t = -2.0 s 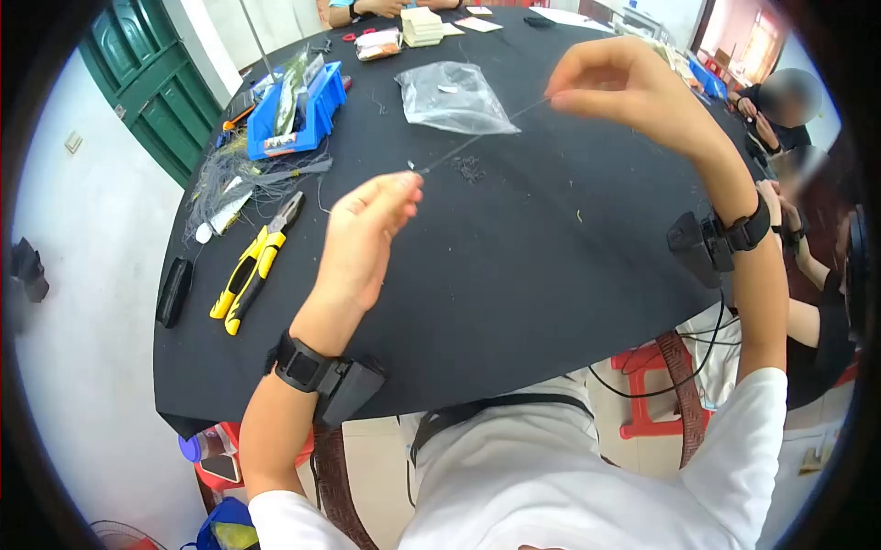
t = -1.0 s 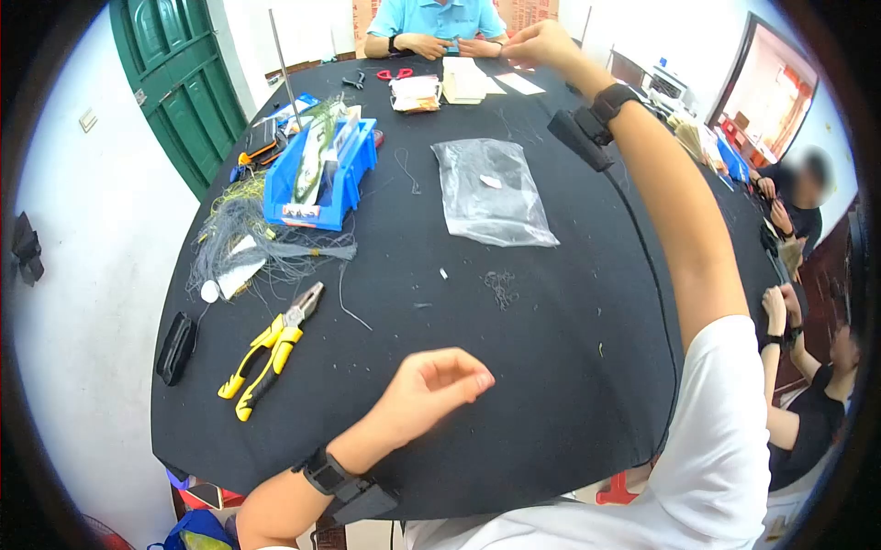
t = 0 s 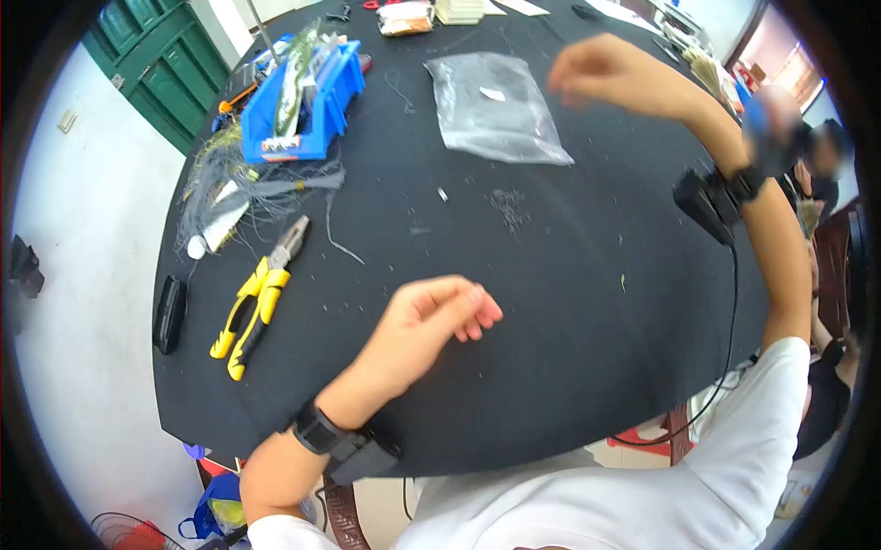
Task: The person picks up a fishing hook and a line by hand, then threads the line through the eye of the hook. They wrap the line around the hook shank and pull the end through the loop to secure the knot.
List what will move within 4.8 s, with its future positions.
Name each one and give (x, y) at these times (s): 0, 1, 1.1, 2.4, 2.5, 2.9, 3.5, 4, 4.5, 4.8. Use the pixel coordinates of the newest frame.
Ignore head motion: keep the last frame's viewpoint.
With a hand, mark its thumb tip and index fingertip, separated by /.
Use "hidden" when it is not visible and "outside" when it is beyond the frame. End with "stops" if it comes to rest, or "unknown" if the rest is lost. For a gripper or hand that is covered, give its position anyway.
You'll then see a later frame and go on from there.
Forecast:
thin gray fishing line: hidden (744, 284) (744, 284) (455, 380) (461, 386) (454, 396) (458, 404) (452, 393) (448, 372) (450, 371)
left hand: (479, 294)/(494, 315) (511, 334)/(504, 356) (508, 334)/(504, 355) (483, 302)/(510, 281) (500, 318)/(513, 296) (499, 316)/(501, 300) (499, 318)/(503, 305) (500, 315)/(518, 317) (495, 311)/(503, 310) (493, 313)/(502, 313)
right hand: (571, 87)/(560, 86) (765, 275)/(762, 259) (758, 294)/(753, 276) (536, 315)/(520, 292) (533, 323)/(518, 300) (528, 314)/(520, 298) (523, 322)/(512, 301) (528, 315)/(516, 300) stops

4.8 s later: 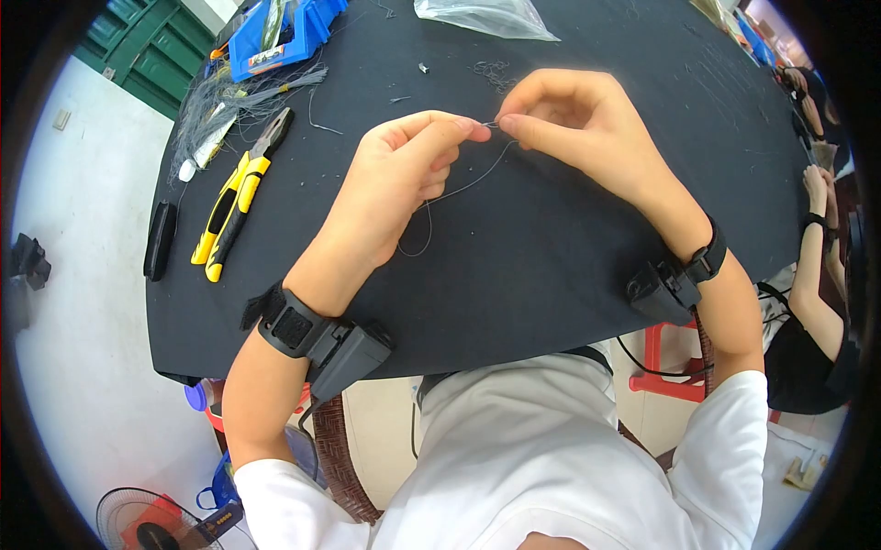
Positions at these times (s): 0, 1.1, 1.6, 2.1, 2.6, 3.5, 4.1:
small dark fishing hook: hidden hidden hidden (521, 90) (529, 102) (489, 126) (491, 130)
left hand: (470, 127)/(486, 138) (484, 145)/(490, 154) (484, 145)/(490, 154) (483, 145)/(490, 155) (479, 141)/(486, 151) (462, 124)/(481, 130) (469, 131)/(484, 132)
right hand: (512, 125)/(506, 122) (525, 84)/(527, 75) (531, 83)/(530, 76) (539, 86)/(540, 79) (543, 100)/(543, 91) (512, 123)/(515, 110) (510, 130)/(499, 110)

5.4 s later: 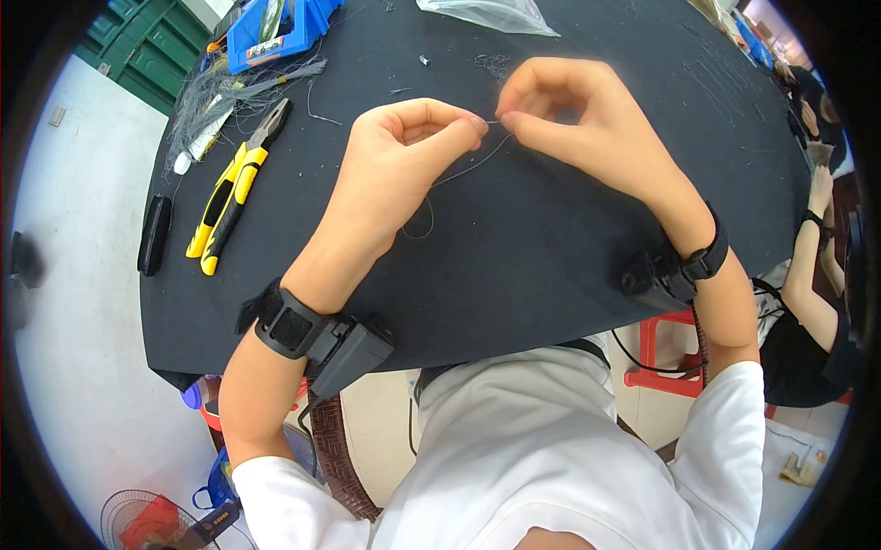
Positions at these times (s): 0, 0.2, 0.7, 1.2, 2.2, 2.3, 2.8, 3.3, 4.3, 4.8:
thin gray fishing line: (447, 180) (448, 178) (459, 173) (460, 172) (456, 174) (456, 174) (454, 175) (453, 175) (458, 171) (472, 167)
small dark fishing hook: (493, 122) (492, 126) (490, 130) (488, 131) (491, 124) (490, 123) (490, 128) (490, 129) (488, 125) (494, 76)
left hand: (476, 126)/(485, 126) (475, 129)/(481, 130) (477, 135)/(478, 135) (475, 135)/(476, 135) (478, 127)/(484, 128) (477, 127)/(483, 128) (475, 128)/(477, 129) (472, 130)/(478, 131) (475, 124)/(476, 129) (464, 71)/(482, 79)
right hand: (516, 122)/(510, 117) (511, 126)/(502, 123) (511, 131)/(507, 125) (507, 139)/(500, 134) (506, 130)/(502, 127) (505, 129)/(499, 127) (512, 118)/(492, 119) unknown

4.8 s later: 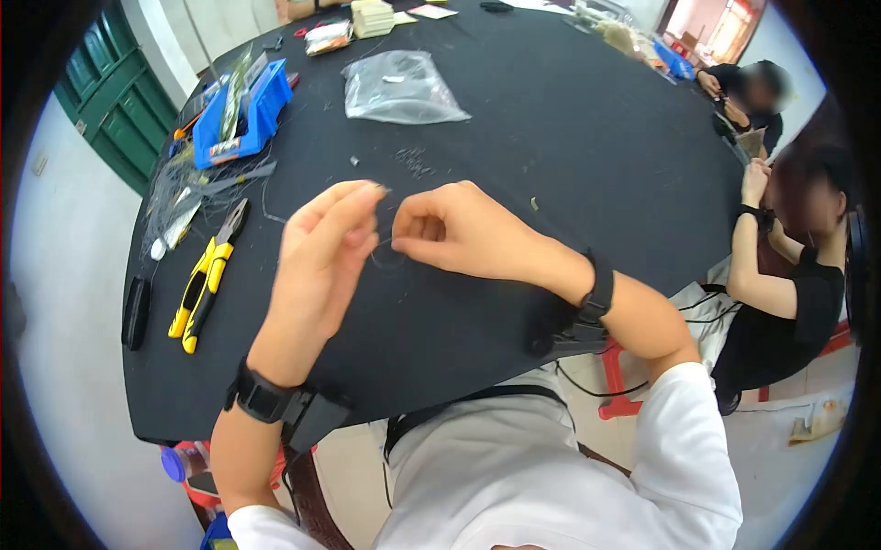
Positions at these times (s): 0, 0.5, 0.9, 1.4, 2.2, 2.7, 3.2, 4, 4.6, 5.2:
thin gray fishing line: (383, 258) (417, 171) (427, 173) (417, 249) (410, 251) (431, 262) (426, 271) (426, 267) (417, 237) (418, 235)
small dark fishing hook: (387, 191) (375, 203) (397, 220) (403, 221) (402, 219) (390, 217) (383, 219) (385, 204) (391, 211) (392, 217)
left hand: (364, 193)/(380, 193) (359, 196)/(372, 199) (386, 218)/(394, 221) (389, 220)/(396, 215) (393, 221)/(397, 213) (374, 213)/(381, 209) (365, 215)/(374, 213) (367, 193)/(371, 199) (372, 206)/(377, 206) (376, 214)/(378, 211)
right hand: (402, 242)/(402, 238) (483, 111)/(481, 103) (502, 89)/(488, 86) (433, 173)/(429, 169) (416, 219)/(419, 217) (416, 211)/(418, 212) (408, 223)/(407, 223) (413, 225)/(413, 228) (428, 202)/(442, 208) (430, 198)/(442, 197)

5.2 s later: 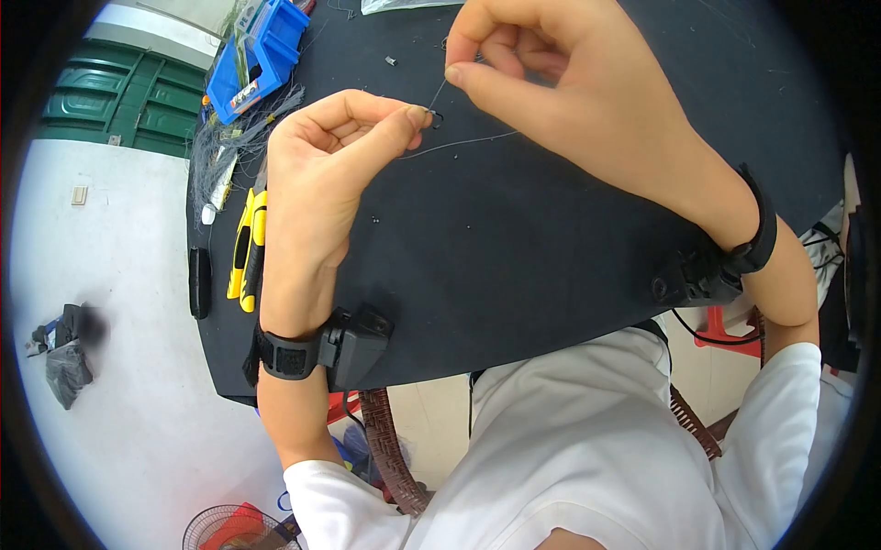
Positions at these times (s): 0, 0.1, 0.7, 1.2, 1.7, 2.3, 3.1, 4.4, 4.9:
thin gray fishing line: (476, 139) (481, 138) (506, 209) (504, 238) (503, 223) (514, 173) (508, 154) (527, 144) (534, 156)
small dark fishing hook: (436, 118) (438, 119) (439, 119) (450, 115) (441, 84) (448, 97) (461, 120) (481, 122) (487, 134)
left hand: (409, 118)/(414, 113) (408, 120)/(415, 113) (403, 116)/(411, 105) (402, 103)/(423, 98) (405, 98)/(408, 91) (421, 109)/(420, 102) (418, 124)/(426, 118) (456, 128)/(454, 116) (437, 140)/(448, 138)
right hand: (479, 77)/(500, 73) (479, 74)/(498, 75) (468, 126)/(471, 140) (460, 150)/(466, 163) (454, 145)/(463, 149) (452, 100)/(458, 109) (470, 76)/(482, 84) (456, 69)/(477, 62) (462, 73)/(480, 72)

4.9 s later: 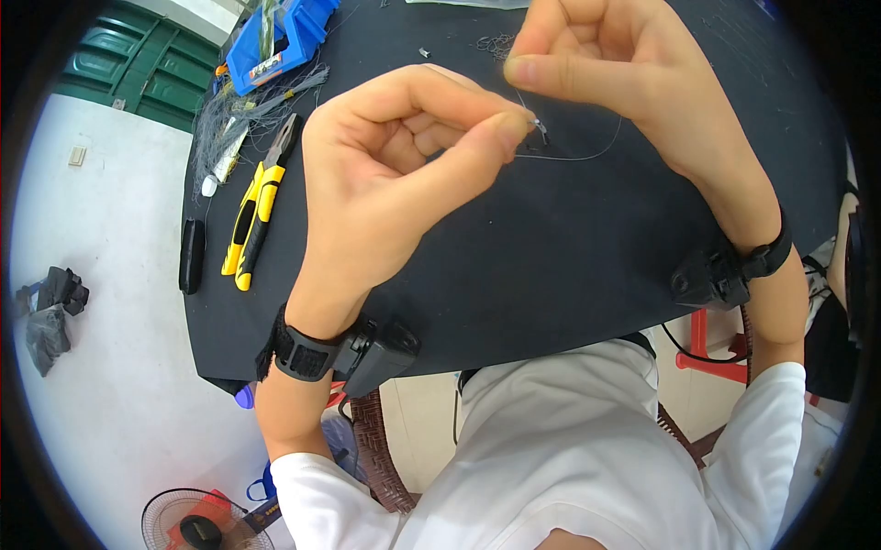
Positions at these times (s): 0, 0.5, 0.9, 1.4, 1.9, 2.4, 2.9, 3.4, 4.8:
thin gray fishing line: (578, 158) (545, 193) (536, 192) (499, 199) (515, 117) (558, 123) (512, 165) (463, 129) (440, 103)
small dark fishing hook: (541, 132) (506, 100) (494, 82) (464, 58) (491, 83) (520, 112) (477, 83) hidden (445, 53)
left hand: (495, 129)/(504, 130) (461, 97)/(480, 90) (446, 82)/(463, 66) (435, 66)/(433, 55) (481, 101)/(480, 81) (478, 115)/(485, 104) (426, 80)/(443, 68) (433, 76)/(442, 60) (415, 66)/(419, 55)
right hand: (523, 74)/(537, 76) (499, 119)/(523, 129) (498, 116)/(516, 124) (480, 134)/(498, 142) (476, 44)/(492, 41) (504, 54)/(519, 54) (471, 106)/(502, 113) (481, 99)/(490, 97) (476, 120)/(483, 117)

